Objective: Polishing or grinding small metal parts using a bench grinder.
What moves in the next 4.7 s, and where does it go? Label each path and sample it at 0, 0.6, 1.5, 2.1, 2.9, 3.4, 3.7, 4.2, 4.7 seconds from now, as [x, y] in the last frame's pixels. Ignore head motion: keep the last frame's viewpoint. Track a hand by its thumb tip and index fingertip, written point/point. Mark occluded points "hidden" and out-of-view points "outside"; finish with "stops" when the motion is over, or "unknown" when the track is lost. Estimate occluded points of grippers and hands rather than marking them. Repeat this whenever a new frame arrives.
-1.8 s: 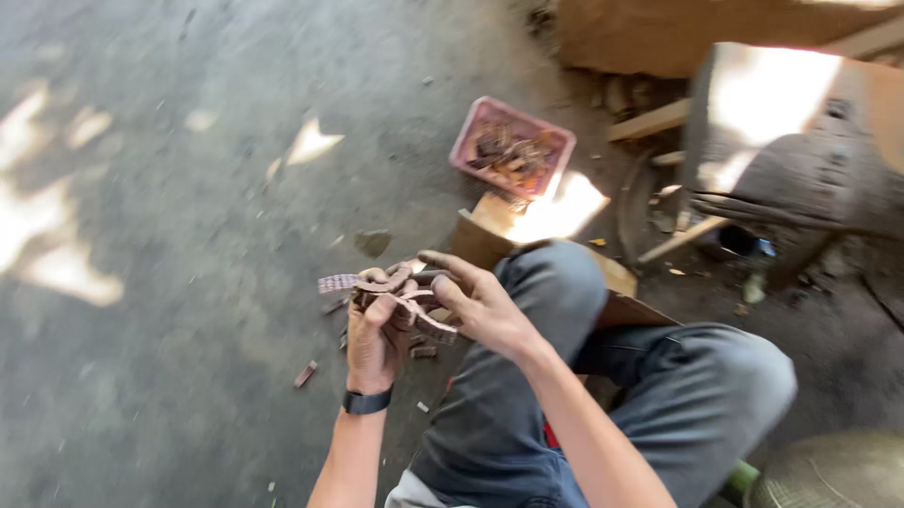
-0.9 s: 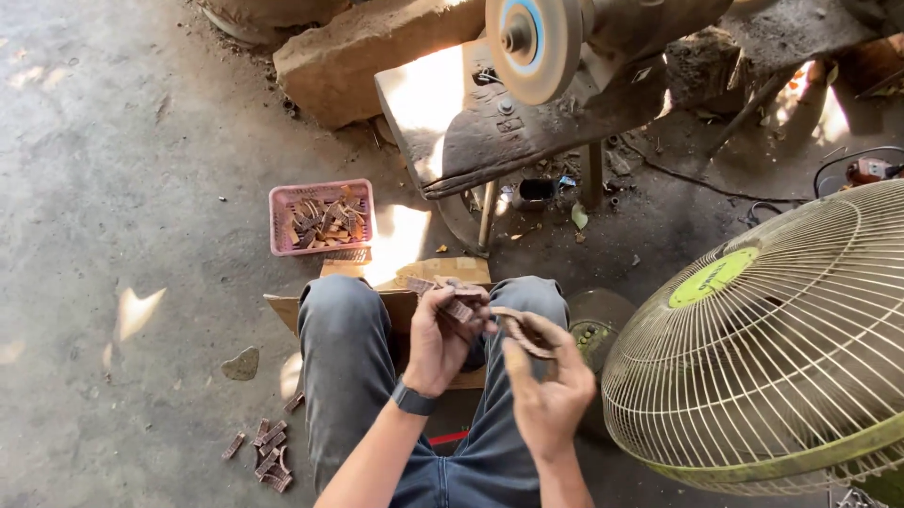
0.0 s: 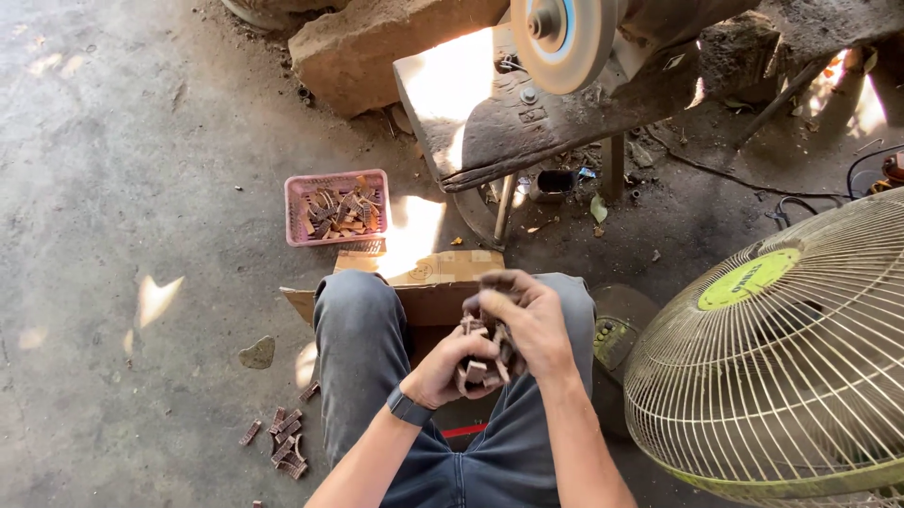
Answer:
bunch of small curved brown metal parts: [482, 356] [470, 302] [479, 244] [496, 142] [503, 142] [491, 140] [492, 136] [496, 137] [485, 147]
small curved ridged metal part: hidden hidden [582, 238] [535, 138] [543, 141] [519, 131] [533, 136] [535, 137] [524, 140]
left hand: [490, 345]/[503, 337] [443, 261]/[465, 263] [475, 216]/[493, 209] [523, 145]/[515, 159] [534, 140]/[524, 152] [507, 139]/[499, 126] [528, 136]/[518, 152] [530, 138]/[517, 152] [515, 149]/[501, 161]
right hand: [485, 295]/[481, 281] [458, 321]/[474, 287] [568, 229]/[570, 216] [548, 139]/[546, 135] [560, 131]/[561, 126] [526, 140]/[522, 140] [543, 135]/[538, 119] [544, 141]/[544, 119] [531, 155]/[529, 135]

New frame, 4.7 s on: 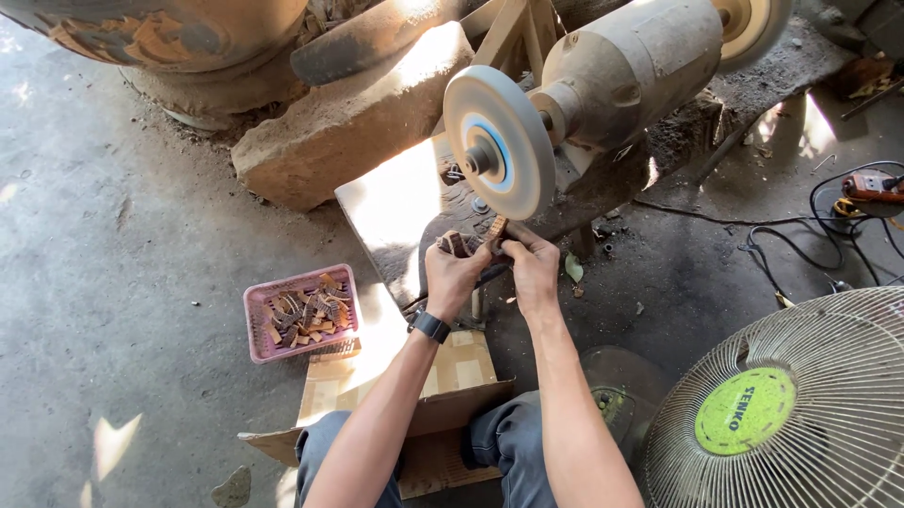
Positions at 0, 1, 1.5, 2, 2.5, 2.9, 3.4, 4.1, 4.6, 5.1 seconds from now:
bunch of small curved brown metal parts: [455, 246] [465, 236] [457, 239] [469, 232] [471, 231] [458, 242] [445, 246] [426, 233] [459, 243] [459, 237]
small curved ridged metal part: [496, 230] [515, 226] [490, 222] [511, 225] [513, 227] [498, 228] [515, 243] hidden hidden hidden
small curved ridged metal part: hidden hidden hidden hidden hidden hidden hidden [487, 263] [504, 232] [501, 223]
left hand: [488, 242]/[475, 257] [497, 232]/[498, 237] [487, 237]/[482, 237] [506, 227]/[500, 240] [507, 227]/[498, 238] [491, 242]/[478, 256] [458, 219]/[460, 231] [449, 210]/[448, 222] [495, 244]/[496, 249] [488, 227]/[488, 228]
right hand: [506, 243]/[501, 221] [522, 231]/[520, 224] [502, 223]/[497, 218] [518, 226]/[510, 209] [519, 228]/[511, 210] [509, 237]/[500, 215] [513, 228]/[510, 235] [502, 260]/[504, 251] [520, 236]/[521, 226] [515, 221]/[514, 220]

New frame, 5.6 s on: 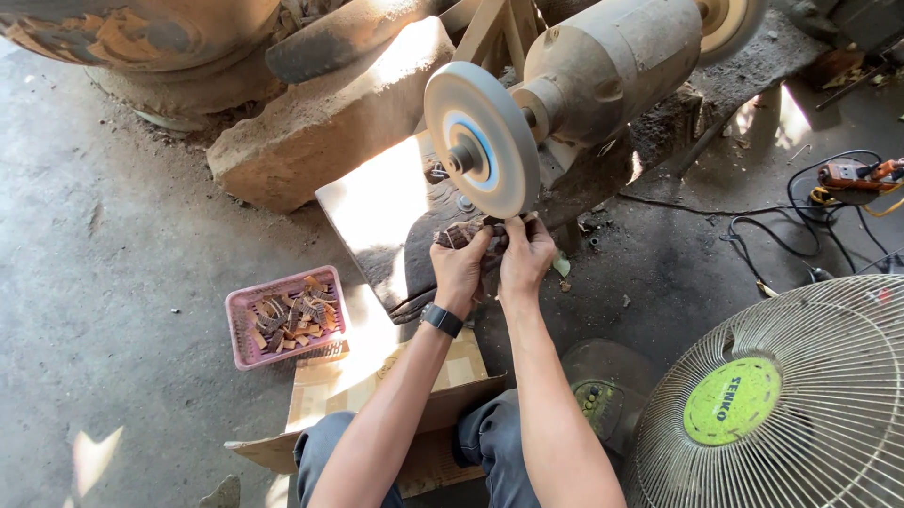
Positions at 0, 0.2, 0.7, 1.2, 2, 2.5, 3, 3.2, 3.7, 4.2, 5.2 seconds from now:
bunch of small curved brown metal parts: [455, 236] [443, 241] [448, 232] [453, 232] [450, 236] [445, 242] [445, 237] [459, 240] [436, 244] [455, 232] [445, 254]
small curved ridged metal part: [499, 222] [478, 221] [496, 225] [495, 221] [495, 225] [486, 238] [491, 224] [501, 221] [471, 221] [494, 222] hidden
left hand: [488, 228]/[484, 232] [472, 234]/[468, 237] [486, 226]/[484, 225] [488, 228]/[483, 237] [485, 234]/[477, 241] [476, 245]/[475, 245] [472, 229]/[469, 232] [490, 229]/[486, 232] [461, 239]/[453, 234] [493, 226]/[483, 233] [451, 235]/[462, 240]
right hand: [512, 213]/[510, 219] [491, 218]/[488, 215] [506, 221]/[499, 210] [509, 219]/[502, 205] [502, 227]/[496, 217] [486, 250]/[480, 243] [492, 236]/[494, 232] [516, 224]/[514, 222] [479, 225]/[479, 224] [508, 222]/[498, 219] [499, 229]/[502, 230]

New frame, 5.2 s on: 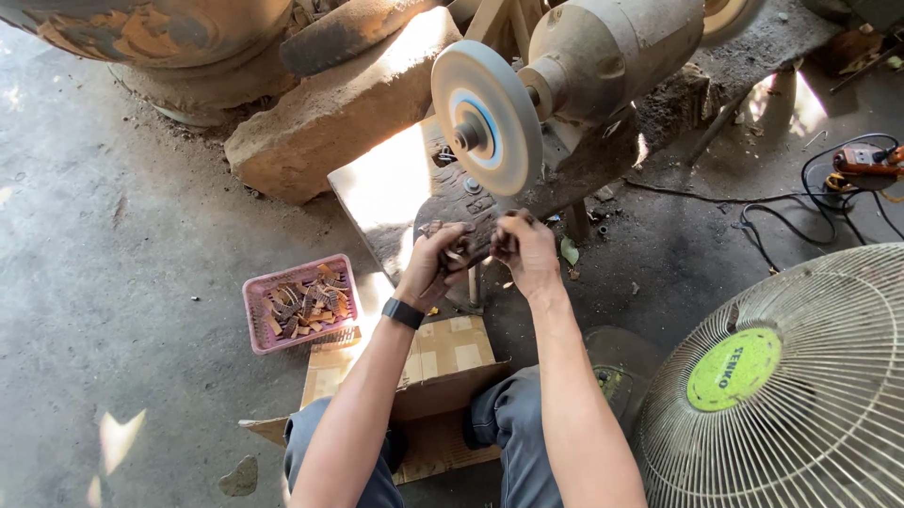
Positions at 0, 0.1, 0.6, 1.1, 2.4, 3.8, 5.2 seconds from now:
bunch of small curved brown metal parts: [449, 244] [453, 249] [449, 235] [441, 225] [458, 221] [449, 232] [455, 223]
small curved ridged metal part: hidden hidden [494, 222] [479, 208] [501, 214] [480, 223] [490, 214]
left hand: [455, 225]/[466, 230] [456, 227]/[467, 240] [476, 228]/[482, 231] [472, 213]/[475, 217] [493, 217]/[489, 223] [477, 232]/[477, 225] [488, 222]/[479, 230]
right hand: [502, 220]/[505, 221] [481, 237]/[476, 229] [511, 216]/[511, 217] [497, 207]/[502, 199] [511, 210]/[504, 213] [485, 233]/[483, 221] [509, 214]/[502, 219]

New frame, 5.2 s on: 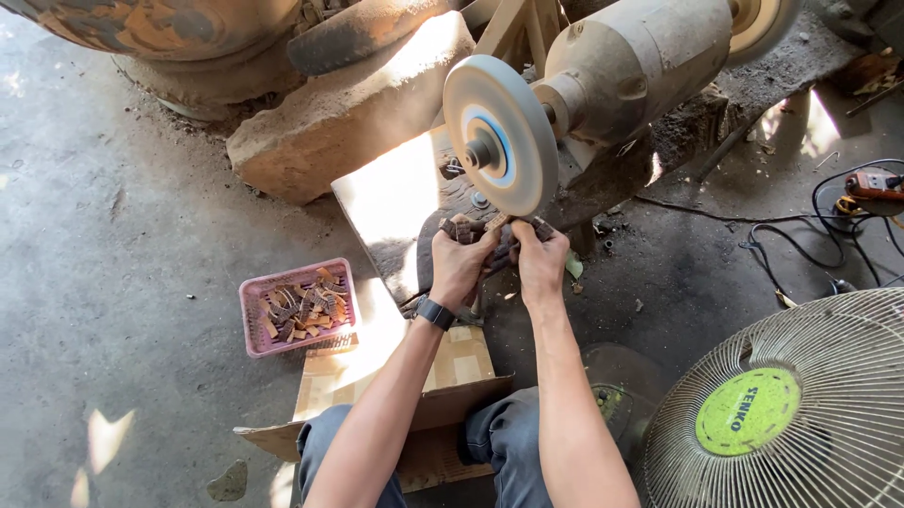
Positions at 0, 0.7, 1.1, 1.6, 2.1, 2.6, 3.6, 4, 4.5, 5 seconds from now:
bunch of small curved brown metal parts: [462, 229] [457, 241] [471, 247] [476, 246] [460, 236] [481, 226] [463, 230] [468, 224] [459, 237] [455, 241]
small curved ridged metal part: hidden hidden hidden [508, 243] [503, 224] [520, 223] [504, 228] [510, 224] [499, 228] [498, 231]
left hand: [496, 229]/[486, 237] [491, 243]/[478, 250] [489, 260]/[486, 245] [498, 243]/[499, 255] [490, 232]/[489, 234] [507, 222]/[508, 226] [499, 231]/[493, 235] [505, 225]/[497, 231] [494, 239]/[490, 241] [494, 248]/[483, 247]
right hand: [517, 222]/[511, 227] [497, 228]/[502, 219] [474, 255]/[481, 258] [520, 237]/[524, 246] [508, 228]/[513, 225] [533, 217]/[536, 212] [513, 232]/[514, 221] [520, 227]/[524, 216] [511, 236]/[514, 227] [504, 231]/[510, 231]

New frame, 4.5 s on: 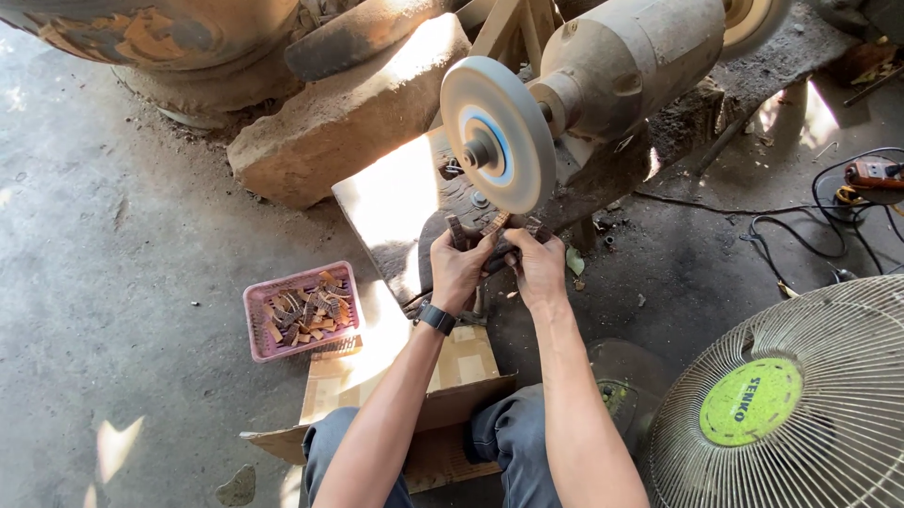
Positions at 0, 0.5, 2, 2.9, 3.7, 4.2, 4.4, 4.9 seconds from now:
small curved ridged metal part: hidden hidden hidden hidden [510, 225] [522, 217] [508, 219] [491, 222]
left hand: [493, 234]/[488, 236] [493, 243]/[482, 242] [493, 227]/[485, 231] [490, 236]/[483, 236] [498, 242]/[497, 240] [509, 216]/[512, 219] [500, 220]/[498, 225] [485, 234]/[472, 236]
right hand: [509, 230]/[512, 222] [503, 226]/[509, 226] [512, 219]/[512, 215] [505, 227]/[505, 224] [522, 228]/[523, 228] [538, 210]/[541, 202] [527, 213]/[528, 213] [506, 226]/[512, 230]

